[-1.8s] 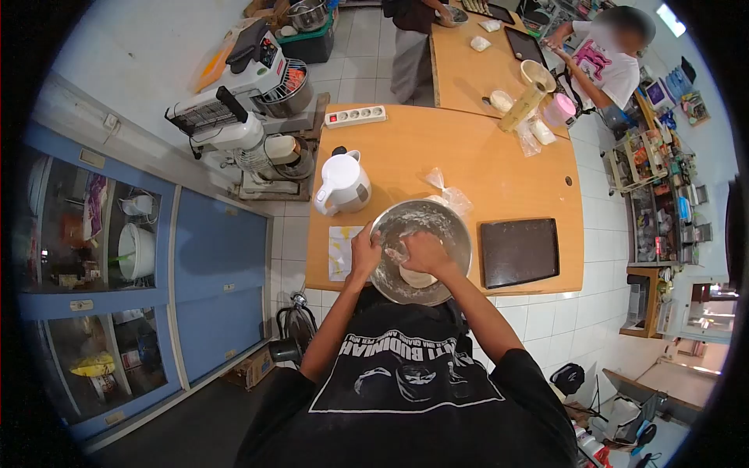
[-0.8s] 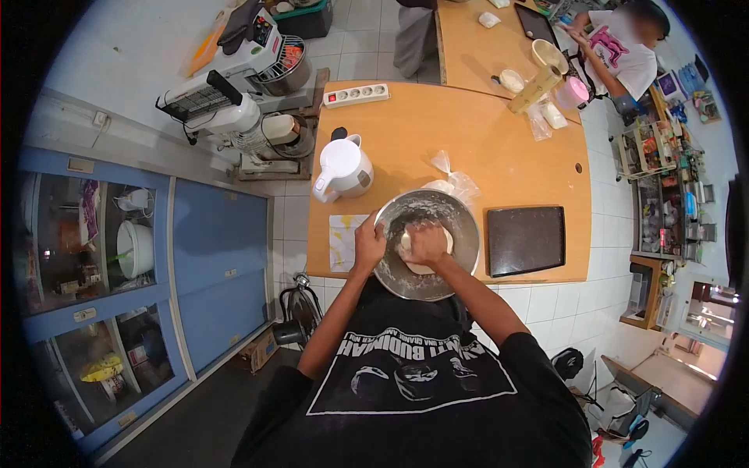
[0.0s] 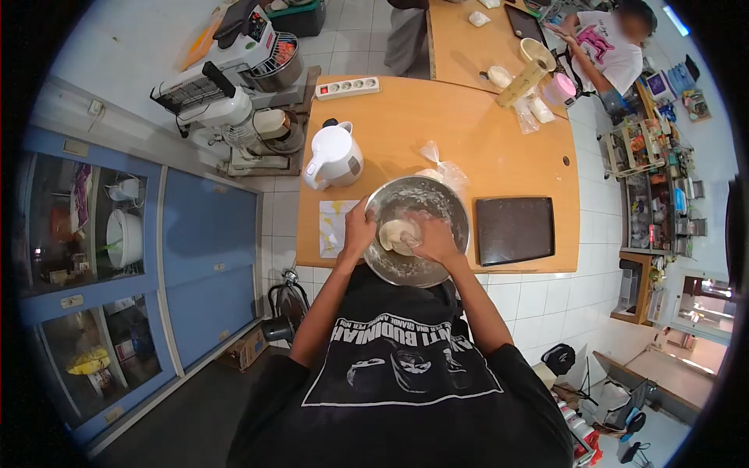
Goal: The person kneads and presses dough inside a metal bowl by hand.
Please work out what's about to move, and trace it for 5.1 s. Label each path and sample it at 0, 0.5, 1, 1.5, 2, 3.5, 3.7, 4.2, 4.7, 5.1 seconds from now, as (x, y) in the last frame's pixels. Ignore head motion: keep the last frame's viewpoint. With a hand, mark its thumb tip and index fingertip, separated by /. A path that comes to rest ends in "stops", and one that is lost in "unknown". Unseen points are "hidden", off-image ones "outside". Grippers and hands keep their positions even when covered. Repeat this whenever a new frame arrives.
lump of pale dough: (399, 235) (408, 244) (412, 231) (410, 225) (411, 241) (410, 231) (413, 232) (412, 229) (417, 231) (420, 232)
right hand: (404, 233)/(408, 211) (401, 258)/(390, 235) (391, 232)/(402, 212) (393, 214)/(407, 195) (396, 254)/(402, 226) (420, 200)/(414, 193) (386, 214)/(392, 203) (386, 211)/(393, 201) (386, 212)/(391, 204) (393, 242)/(390, 217)

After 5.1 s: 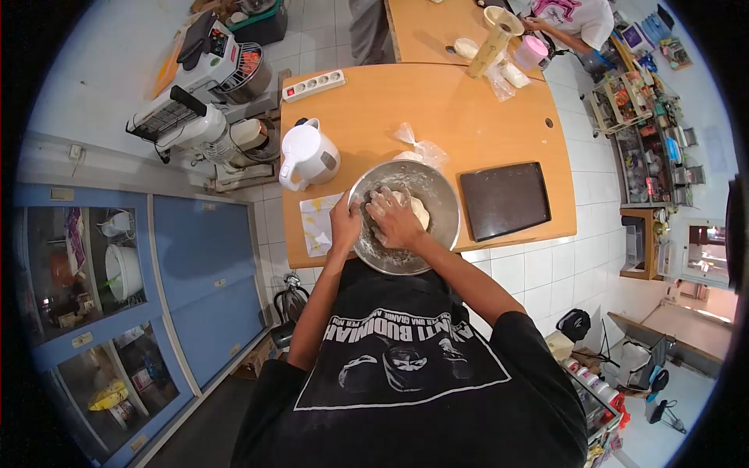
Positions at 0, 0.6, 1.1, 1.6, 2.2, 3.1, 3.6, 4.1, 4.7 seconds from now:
lump of pale dough: (403, 216) (402, 212) (402, 212) (398, 218) (398, 217) (401, 219) (402, 218) (408, 230) (413, 233)
right hand: (377, 230)/(370, 205) (368, 220)/(368, 197) (372, 230)/(374, 197) (412, 179)/(397, 182) (393, 195)/(395, 184) (450, 176)/(421, 170) (374, 225)/(387, 187) (385, 222)/(388, 200) (399, 253)/(402, 229)

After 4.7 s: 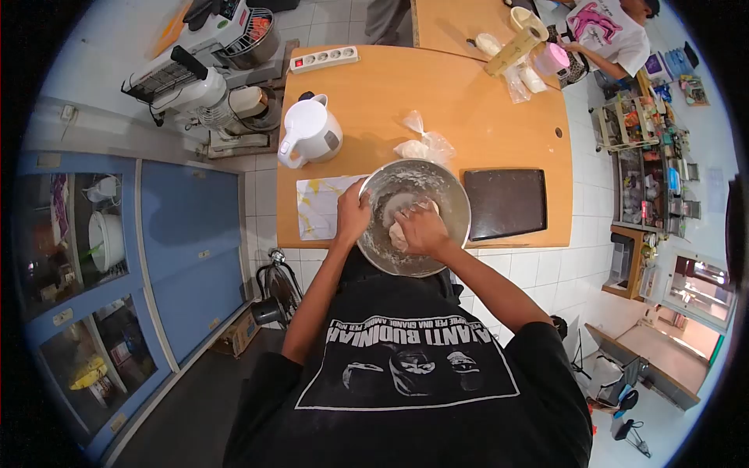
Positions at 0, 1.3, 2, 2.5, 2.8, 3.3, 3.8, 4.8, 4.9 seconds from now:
lump of pale dough: (412, 227) (400, 223) (397, 220) (393, 220) (394, 221) (392, 215) (395, 217) stops
right hand: (396, 247)/(401, 221) (402, 199)/(410, 184) (374, 213)/(386, 201) (381, 237)/(386, 188) (378, 235)/(388, 197) (384, 214)/(392, 199) (388, 235)/(405, 187) (378, 216)/(397, 181) (380, 214)/(395, 182)

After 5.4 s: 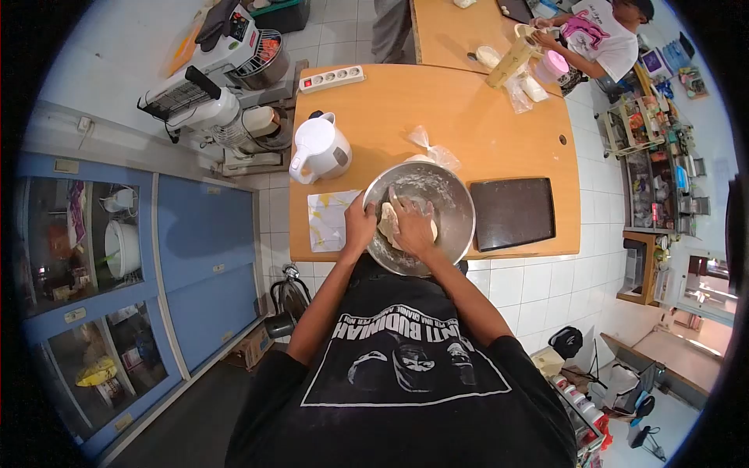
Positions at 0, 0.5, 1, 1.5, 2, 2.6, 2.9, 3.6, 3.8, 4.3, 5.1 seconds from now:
right hand: (389, 220)/(395, 193) (388, 225)/(393, 199) (393, 224)/(394, 191) (386, 220)/(394, 190) (394, 237)/(408, 196) (397, 221)/(407, 201) (397, 232)/(411, 196) (389, 224)/(399, 202) (390, 237)/(390, 206) (391, 233)/(392, 218) (389, 227)/(389, 200)

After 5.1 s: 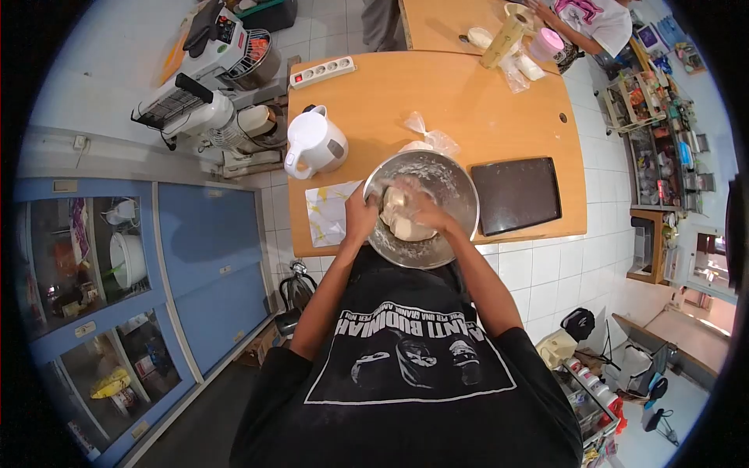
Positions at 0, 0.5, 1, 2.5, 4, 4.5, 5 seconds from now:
right hand: (388, 217)/(387, 189) (391, 237)/(396, 199) (392, 222)/(396, 193) (393, 254)/(388, 241) (397, 206)/(409, 179) (402, 229)/(408, 197) (408, 240)/(398, 222)

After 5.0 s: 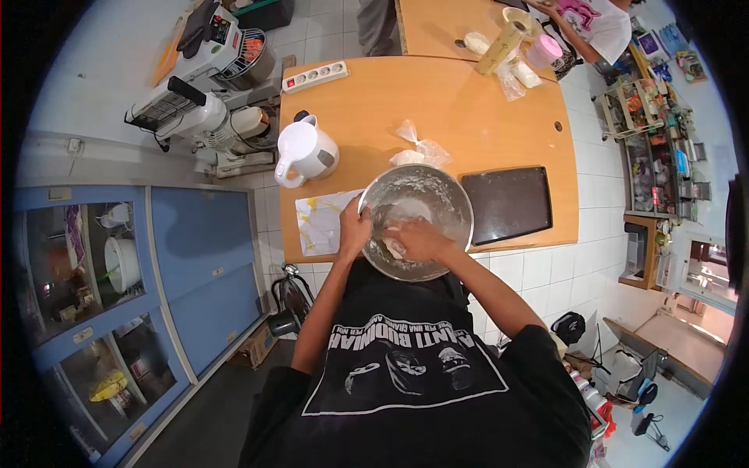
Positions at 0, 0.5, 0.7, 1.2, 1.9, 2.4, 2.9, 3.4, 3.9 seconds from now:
lump of pale dough: (401, 241) (407, 226) (407, 224) (414, 222) (409, 233) (401, 214) (397, 239) (411, 203) (418, 203)
right hand: (396, 253)/(386, 234) (380, 222)/(384, 206) (376, 216)/(382, 200) (421, 225)/(427, 200) (418, 240)/(400, 208) (396, 212)/(397, 184) (412, 249)/(388, 237) (404, 225)/(395, 187) (402, 208)/(398, 181)

